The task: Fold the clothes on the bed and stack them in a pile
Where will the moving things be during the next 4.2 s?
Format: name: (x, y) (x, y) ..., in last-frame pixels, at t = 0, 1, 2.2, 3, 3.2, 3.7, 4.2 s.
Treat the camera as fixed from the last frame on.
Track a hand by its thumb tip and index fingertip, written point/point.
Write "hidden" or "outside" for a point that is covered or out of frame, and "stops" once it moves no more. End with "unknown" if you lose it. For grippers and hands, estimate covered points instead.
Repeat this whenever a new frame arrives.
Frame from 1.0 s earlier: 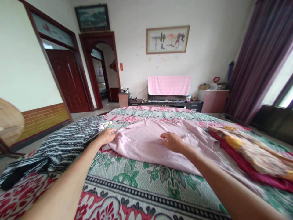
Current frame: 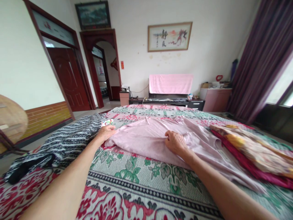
left hand: (117, 131)/(116, 129) (106, 141)/(107, 140) (112, 136)/(110, 139) (109, 142)/(112, 135) (111, 140)/(113, 135) (116, 135)/(116, 136) (116, 133)/(115, 129)
right hand: (169, 138)/(165, 136) (149, 155)/(144, 152) (160, 141)/(158, 139) (160, 140)/(159, 137) (160, 140)/(159, 139) (162, 141)/(159, 142) (164, 141)/(159, 139)

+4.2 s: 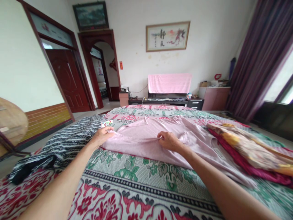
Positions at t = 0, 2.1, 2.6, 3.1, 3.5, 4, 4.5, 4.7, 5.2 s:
light pink shirt: (155, 141) (164, 142) (166, 143) (167, 143) (163, 142) (160, 141) (158, 139) (157, 140) (162, 142)
left hand: (115, 134)/(114, 130) (139, 144)/(138, 139) (147, 153)/(149, 156) (144, 146)/(145, 147) (134, 142)/(135, 141) (129, 139)/(130, 137) (122, 136)/(123, 138) (122, 134)/(123, 134) (130, 139)/(128, 137)
right hand: (162, 141)/(157, 138) (214, 160)/(222, 163) unknown

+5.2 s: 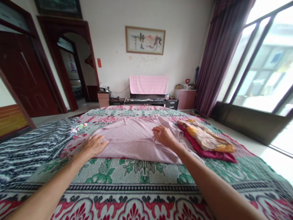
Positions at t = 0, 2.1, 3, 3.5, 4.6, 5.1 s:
light pink shirt: (140, 140) (139, 134) (138, 140) (136, 138) (133, 136) (131, 146)
left hand: (107, 142)/(105, 140) (156, 153)/(156, 144) (129, 141)/(127, 135) (98, 147)/(100, 143) (77, 150)/(85, 150) (61, 161)/(54, 170)

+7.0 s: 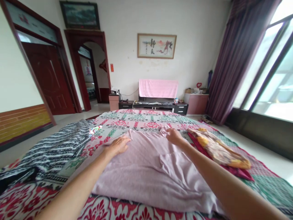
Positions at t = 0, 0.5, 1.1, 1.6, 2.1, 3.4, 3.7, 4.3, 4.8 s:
light pink shirt: (149, 170) (147, 170) (148, 168) (145, 174) (146, 176) (148, 176) (147, 176) (149, 176) (151, 178)
left hand: (127, 145)/(131, 142) (123, 132)/(122, 134) (117, 131)/(117, 128) (108, 140)/(110, 138) (158, 152)/(162, 150) (146, 144)/(149, 142) (145, 144)/(146, 145) (157, 151)/(163, 149) (161, 151)/(166, 154)
right hand: (169, 136)/(166, 133) (166, 132)/(166, 128) (171, 125)/(168, 124) (173, 144)/(170, 143) (179, 139)/(183, 146) (187, 142)/(184, 144) (186, 146)/(183, 146) (189, 145)/(184, 142) (189, 150)/(181, 146)

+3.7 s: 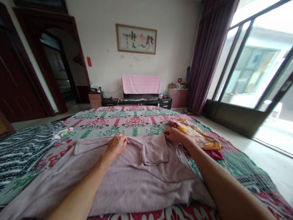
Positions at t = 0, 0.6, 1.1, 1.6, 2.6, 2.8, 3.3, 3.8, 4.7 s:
light pink shirt: (128, 175) (129, 176) (131, 177) (131, 177) (131, 178) (131, 178) (129, 179) (124, 174) (120, 177)
left hand: (125, 141)/(127, 142) (137, 147)/(143, 144) (141, 147)/(147, 149) (139, 152)/(144, 155) (143, 157)/(144, 160) (145, 150)/(146, 150) (146, 159)/(147, 149) (90, 148)/(91, 145) (66, 148)/(72, 146)
right hand: (167, 137)/(164, 138) (170, 136)/(166, 134) (170, 141)/(163, 138) (166, 150)/(164, 148) (165, 138)/(165, 140) (174, 138)/(169, 137) (177, 139)/(174, 140) (151, 137)/(148, 139) (124, 143)/(122, 146)

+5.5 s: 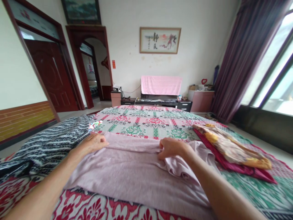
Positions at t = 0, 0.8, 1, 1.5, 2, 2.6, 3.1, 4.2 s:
light pink shirt: (146, 171) (150, 176) (151, 177) (150, 176) (145, 173) (151, 175) stops
left hand: (108, 143)/(104, 146) (157, 154)/(165, 149) (166, 155)/(169, 158) (162, 155)/(165, 157) (164, 165)/(164, 168) (159, 157)/(159, 160) (155, 158)/(160, 160) (160, 160)/(159, 157)
right hand: (163, 157)/(162, 152) (190, 144)/(201, 153) (191, 148)/(200, 154) (201, 148)/(203, 150) (174, 160)/(172, 161) (171, 157)/(171, 159) (174, 151)/(169, 153) (170, 157)/(164, 155)

